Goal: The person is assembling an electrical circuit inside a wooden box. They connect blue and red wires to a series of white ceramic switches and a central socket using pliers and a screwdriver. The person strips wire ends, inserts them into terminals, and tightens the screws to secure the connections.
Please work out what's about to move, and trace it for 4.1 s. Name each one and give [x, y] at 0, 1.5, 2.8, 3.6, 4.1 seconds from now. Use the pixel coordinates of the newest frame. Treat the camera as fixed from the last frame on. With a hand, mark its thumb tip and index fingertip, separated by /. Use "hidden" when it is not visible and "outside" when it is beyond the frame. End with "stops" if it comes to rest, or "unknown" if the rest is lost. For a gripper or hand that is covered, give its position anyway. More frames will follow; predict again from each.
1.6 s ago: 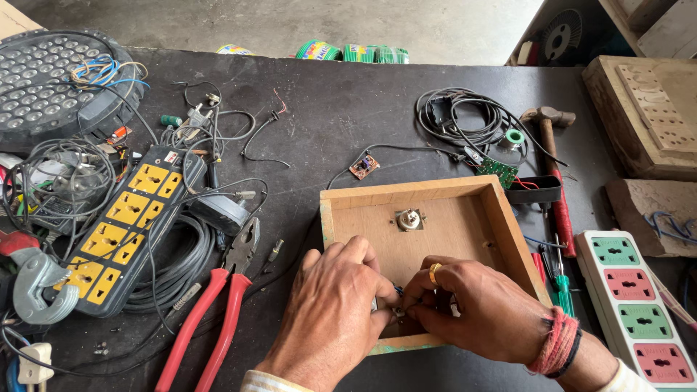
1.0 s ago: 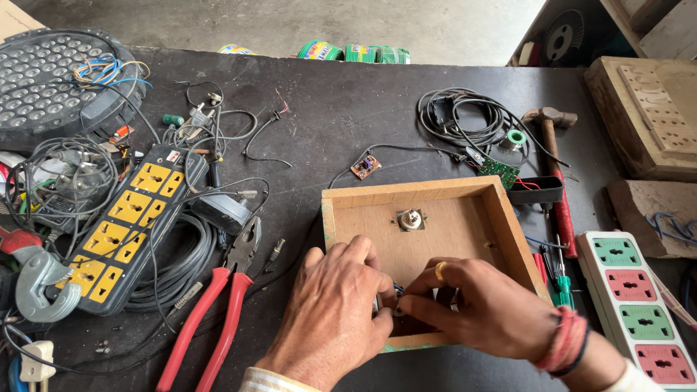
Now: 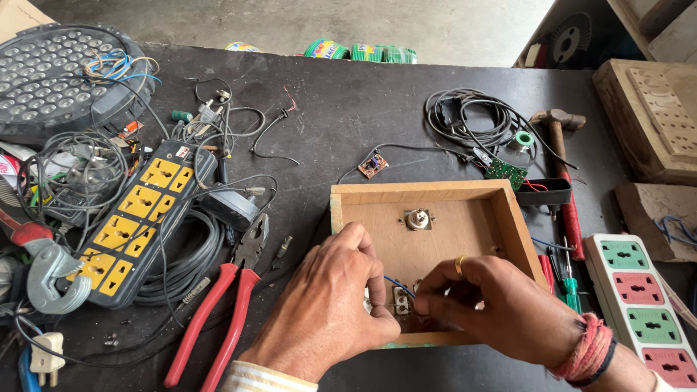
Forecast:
left hand: [380, 313]/[365, 311] [359, 313]/[364, 303] [362, 316]/[367, 299] [359, 300]/[359, 300] [355, 314]/[358, 303]
right hand: [416, 305]/[411, 303] [408, 313]/[392, 301] [388, 310]/[384, 295] [395, 311]/[382, 296] [387, 316]/[375, 303]

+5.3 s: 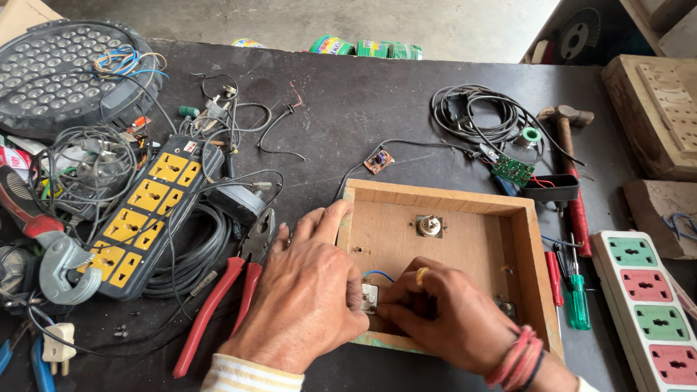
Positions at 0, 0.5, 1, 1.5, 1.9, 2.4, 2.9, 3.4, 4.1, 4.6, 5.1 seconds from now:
left hand: [349, 311]/[348, 308] [358, 317]/[357, 310] [382, 322]/[375, 317] [368, 276]/[357, 246] [366, 259]/[355, 253] [360, 285]/[354, 250] [362, 281]/[355, 252] [377, 321]/[354, 246] [377, 317]/[377, 264] [381, 321]/[392, 306] [386, 311]/[393, 303]
right hand: [389, 315]/[386, 301] [401, 286]/[383, 280] [408, 280]/[390, 283] [429, 278]/[417, 263] [436, 290]/[417, 276] [465, 254]/[458, 236] [418, 312]/[414, 299] [419, 310]/[414, 302] [422, 316]/[416, 306] [428, 342]/[414, 322] [427, 319]/[420, 303]

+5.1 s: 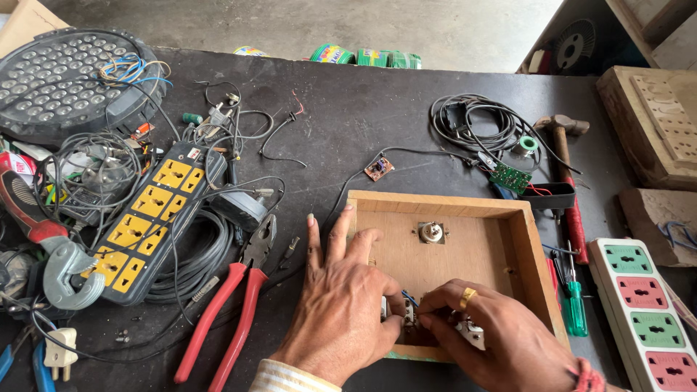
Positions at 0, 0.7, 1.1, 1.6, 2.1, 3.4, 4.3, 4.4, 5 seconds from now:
open wooden switch box: [445, 277] [448, 276] [453, 269] stops
left hand: [391, 319]/[397, 311] [390, 321]/[395, 309] [395, 317]/[400, 295] [403, 312]/[403, 299] [403, 313]/[403, 293] [399, 309]/[398, 296] [396, 309]/[399, 301] [394, 307]/[402, 298] [389, 309]/[396, 301]
right hand: [431, 327]/[424, 312] [423, 329]/[412, 315] [425, 303]/[425, 283] [431, 308]/[421, 292] [430, 314]/[415, 303] [429, 304]/[413, 292] [422, 317]/[412, 300] [424, 317]/[414, 299] [419, 313]/[419, 300]

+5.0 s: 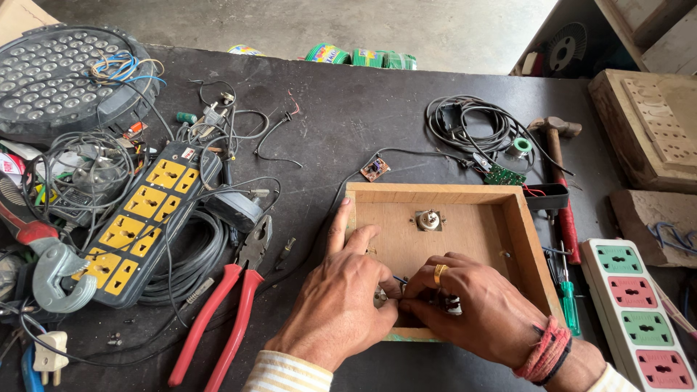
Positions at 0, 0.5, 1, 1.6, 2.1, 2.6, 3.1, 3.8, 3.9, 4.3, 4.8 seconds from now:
left hand: [383, 307]/[390, 300] [384, 308]/[390, 302] [385, 307]/[391, 299] [389, 307]/[393, 298] [386, 311]/[390, 301] [385, 311]/[389, 301] [379, 292]/[397, 287] [381, 333]/[395, 315] [386, 328]/[401, 314] [387, 321]/[393, 309] [383, 303]/[388, 296]

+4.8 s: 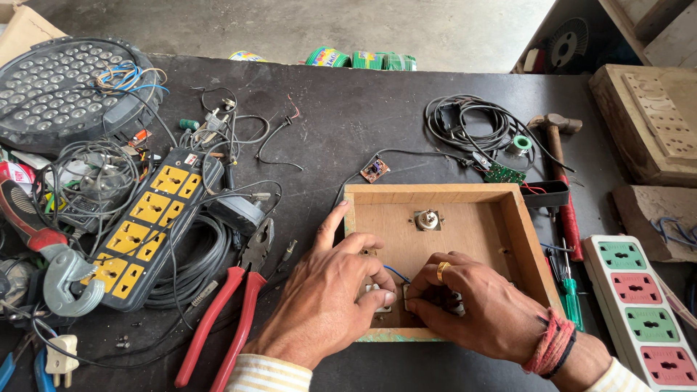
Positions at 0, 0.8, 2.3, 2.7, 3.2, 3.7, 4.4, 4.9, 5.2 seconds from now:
left hand: [380, 301]/[386, 294] [378, 288]/[373, 280] [371, 273]/[372, 257] [366, 286]/[373, 272] [377, 300]/[383, 286] stops
right hand: [419, 311]/[413, 297] [408, 311]/[397, 299] [398, 310]/[374, 273] [396, 299]/[388, 295] [392, 292]/[401, 295] [531, 214]/[516, 199] outside outside/[689, 255] [696, 242]/[688, 244]

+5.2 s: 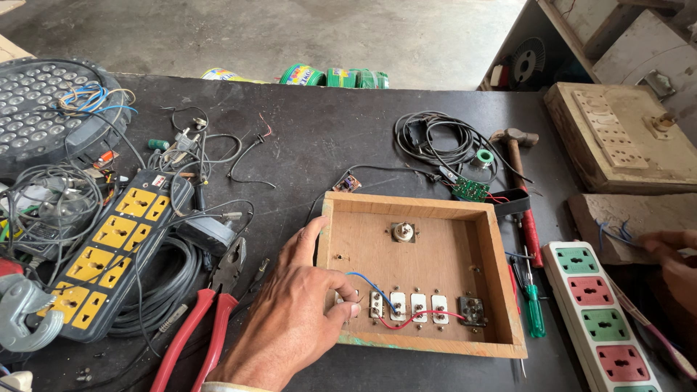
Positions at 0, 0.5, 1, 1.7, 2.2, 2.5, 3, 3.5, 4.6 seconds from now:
short loose blue wire: [627, 240] [633, 233] [669, 203] [473, 233] [398, 266] [403, 260] [404, 267] [406, 266] [386, 255]
left hand: [354, 315]/[354, 300] [355, 313]/[357, 296] [354, 313]/[355, 297] [349, 313]/[355, 298] [348, 310]/[346, 300] [346, 303]/[348, 297] [351, 313]/[349, 300] [365, 318]/[360, 294] [324, 249]/[316, 246]
right hand: [648, 243]/[641, 246] [646, 237]/[634, 242] [658, 223]/[650, 227] [494, 227]/[483, 223] [404, 261]/[404, 259] [399, 257]/[408, 254] [404, 261]/[416, 248] [409, 254]/[403, 249] [451, 244]/[439, 242]

